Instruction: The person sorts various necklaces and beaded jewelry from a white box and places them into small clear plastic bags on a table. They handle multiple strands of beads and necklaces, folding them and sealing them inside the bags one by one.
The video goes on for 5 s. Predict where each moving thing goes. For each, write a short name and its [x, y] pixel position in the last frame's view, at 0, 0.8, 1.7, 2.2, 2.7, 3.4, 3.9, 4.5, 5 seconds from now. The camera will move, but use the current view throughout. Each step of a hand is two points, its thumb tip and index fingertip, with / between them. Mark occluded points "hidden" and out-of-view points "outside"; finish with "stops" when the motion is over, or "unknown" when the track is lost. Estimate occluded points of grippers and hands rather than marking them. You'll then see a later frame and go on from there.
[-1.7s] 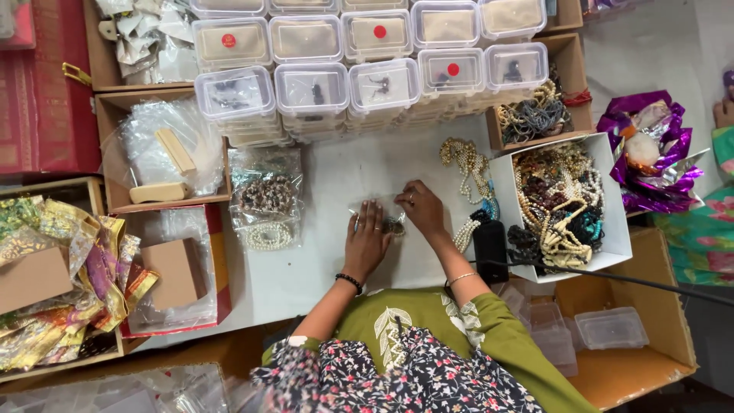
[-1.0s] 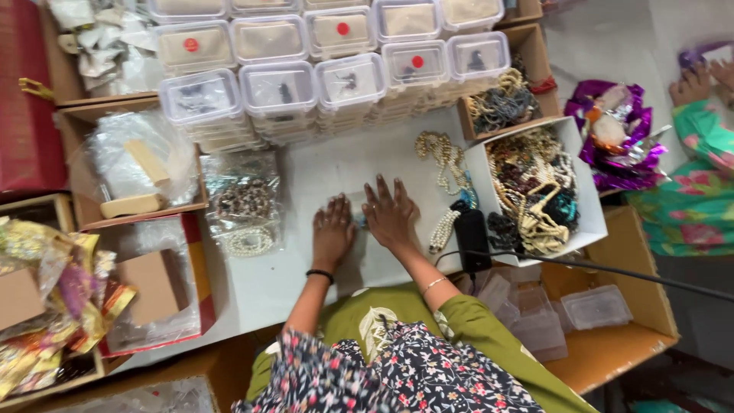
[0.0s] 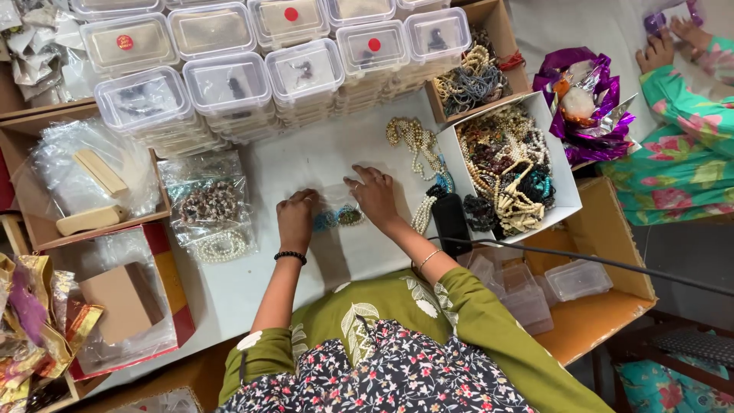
clear bag of blue beads: [337, 215] [336, 214] [336, 217] [345, 210] [332, 215] [296, 222] [184, 198] stops
left hand: [309, 205]/[317, 198] [309, 202]/[315, 197] [311, 213]/[310, 207] [328, 238]/[337, 226] [349, 230]/[349, 219] [270, 213]/[277, 213] [149, 216]/[161, 201] [176, 213]/[167, 213] [311, 194]/[322, 187]
right hand: [352, 194]/[346, 180] [353, 191]/[352, 188] [356, 201]/[351, 196] [365, 205]/[356, 205] [361, 217]/[357, 217] [311, 224]/[310, 218] [401, 254]/[391, 250] [423, 177]/[423, 161] [415, 156]/[420, 151]

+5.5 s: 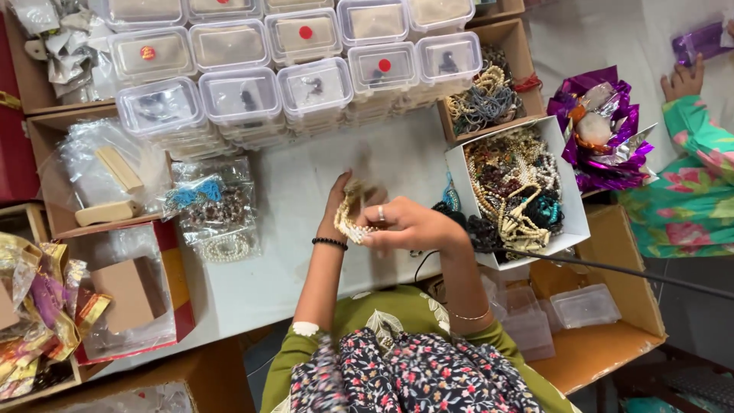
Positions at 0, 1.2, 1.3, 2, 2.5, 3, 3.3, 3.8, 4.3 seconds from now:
gold and pearl necklace: [353, 213] [374, 189] [375, 186] [373, 192] [381, 197] [380, 195] [381, 196] [387, 190] [404, 201]
small clear plastic bag: hidden hidden hidden hidden hidden hidden [73, 165] [119, 181] [321, 170]
narrow stack of cream cards: [118, 169] [118, 169] [118, 169] [118, 169] [118, 169] [118, 169] [118, 169] [105, 181] [125, 179]
left hand: [347, 169]/[371, 176] [378, 180]/[376, 176] [381, 191]/[378, 186] [137, 192]/[112, 174] [136, 184]/[116, 168] [74, 184]/[48, 169] [51, 169]/[50, 177] [135, 198]/[131, 196] [348, 220]/[346, 199]
right hand: [363, 240]/[362, 236] [377, 182]/[354, 185] [376, 180]/[347, 186] [380, 177]/[370, 169] [388, 183]/[382, 175] [387, 180]/[380, 174] [387, 180]/[380, 173] [400, 179]/[396, 170] [412, 189]/[410, 178]

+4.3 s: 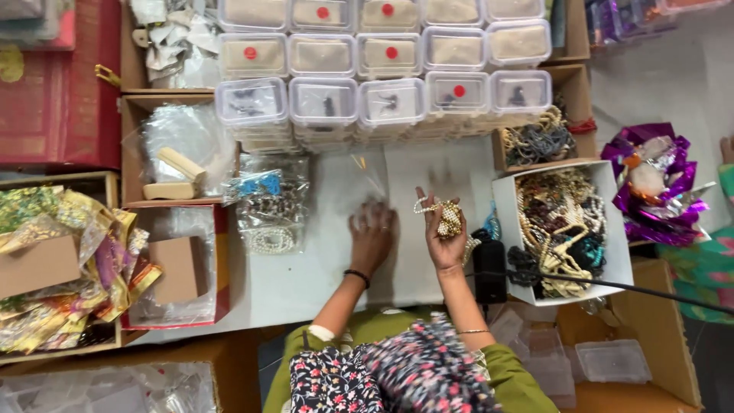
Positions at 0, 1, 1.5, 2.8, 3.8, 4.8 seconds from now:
gold and pearl necklace: [447, 218] [439, 221] [427, 223] [397, 217] [380, 211] [361, 206]
small clear plastic bag: [367, 178] [349, 193] [362, 199] [375, 194] [365, 187] [358, 194]
left hand: [387, 230]/[389, 209] [352, 221]/[354, 218] [371, 223]/[368, 224] [379, 210]/[380, 206] [378, 226]/[381, 214] [347, 224]/[346, 222]
right hand: [459, 207]/[458, 196] [458, 212]/[447, 199] [443, 209]/[430, 200] [405, 218]/[400, 208] [377, 239]/[379, 210] [363, 254]/[362, 226]

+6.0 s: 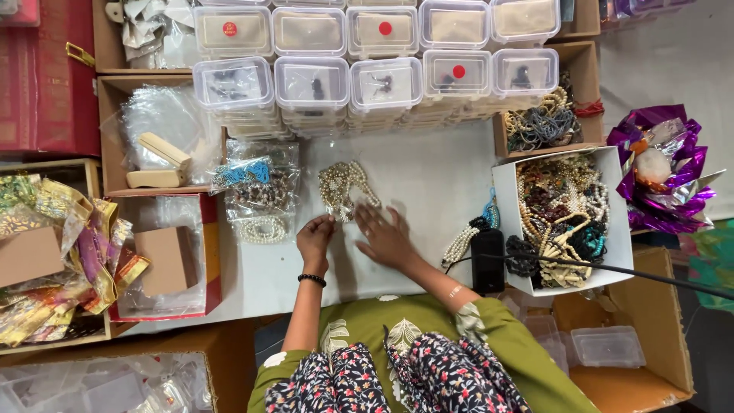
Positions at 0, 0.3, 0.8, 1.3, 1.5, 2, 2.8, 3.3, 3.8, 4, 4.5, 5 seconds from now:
gold and pearl necklace: [344, 187] [343, 188] [341, 184] [336, 179] [336, 179] [357, 185] [373, 198] [384, 207] [391, 211] [386, 210] [386, 232] [372, 229]
small clear plastic bag: [343, 181] [343, 183] [340, 179] [336, 175] [336, 175] [358, 182] [400, 211] [384, 201] [389, 205] [386, 203] [384, 218] [375, 213]
left hand: [329, 220]/[329, 216] [331, 219]/[331, 218] [330, 221]/[329, 219] [325, 224]/[321, 216] [327, 230]/[328, 214] [340, 224]/[328, 205] [386, 219]/[392, 212] [343, 207]/[350, 203] [364, 216]/[365, 200] [358, 203]/[363, 199] [354, 210]/[349, 208] [350, 216]/[349, 209]
right hand: [356, 241]/[358, 208] [346, 246]/[345, 210] [351, 244]/[356, 210] [364, 256]/[358, 228] [373, 228]/[373, 199] [390, 185]/[381, 177] [404, 216]/[398, 201] [410, 191]/[402, 190] [410, 200]/[410, 202] [417, 190]/[411, 191] [413, 196]/[419, 192] [406, 205]/[405, 196]

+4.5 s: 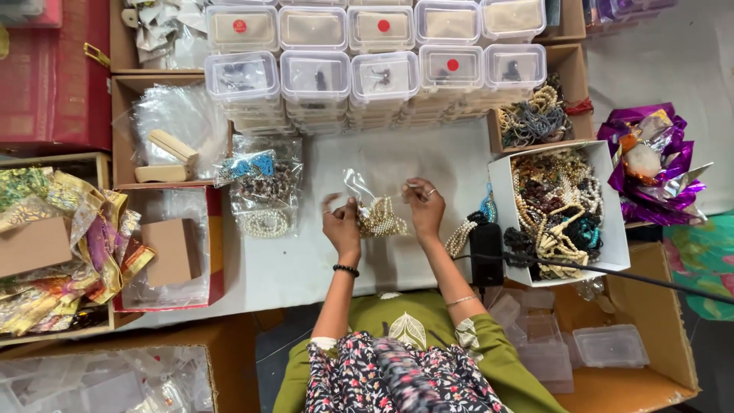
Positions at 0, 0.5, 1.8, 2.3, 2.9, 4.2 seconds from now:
gold and pearl necklace: [381, 218] [366, 213] [261, 198] [250, 157] [261, 151] [261, 151]
small clear plastic bag: [378, 204] [369, 198] [261, 192] [251, 155] [262, 149] [262, 149]
left hand: [350, 197]/[345, 196] [346, 201]/[344, 195] [233, 181]/[234, 187] [258, 156]/[238, 140] [262, 153]/[216, 147] [315, 211]/[318, 204]
right hand: [407, 184]/[413, 180] [400, 192]/[399, 183] [302, 166]/[303, 166] [290, 136]/[293, 145] [531, 184]/[536, 172] [562, 135]/[562, 145]

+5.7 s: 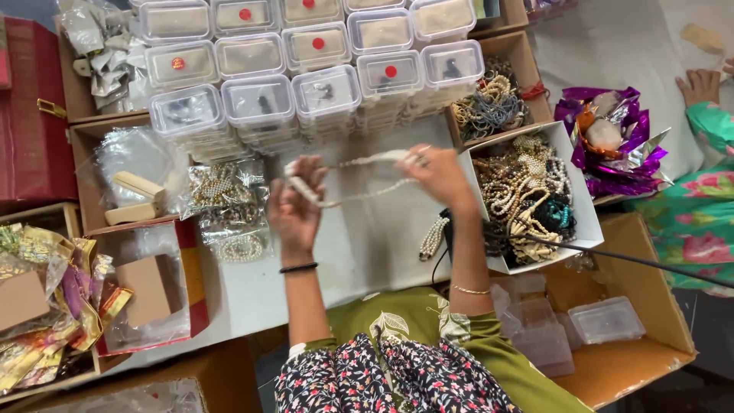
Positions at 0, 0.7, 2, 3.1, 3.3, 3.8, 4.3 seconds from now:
white bead necklace: [350, 178] [357, 190] [345, 197] [348, 207] [368, 203] [358, 211] [344, 225]
left hand: [277, 178]/[302, 156] [263, 200]/[286, 203] [338, 196]/[353, 183] [362, 223]/[361, 223] [339, 188]/[332, 182] [336, 197]/[337, 188] [279, 200]/[284, 192]
right hand: [403, 165]/[404, 162] [443, 145]/[451, 141] [354, 207]/[342, 196] [355, 194]/[335, 193] [372, 185]/[354, 181] [361, 195]/[344, 196] [353, 204]/[333, 200]

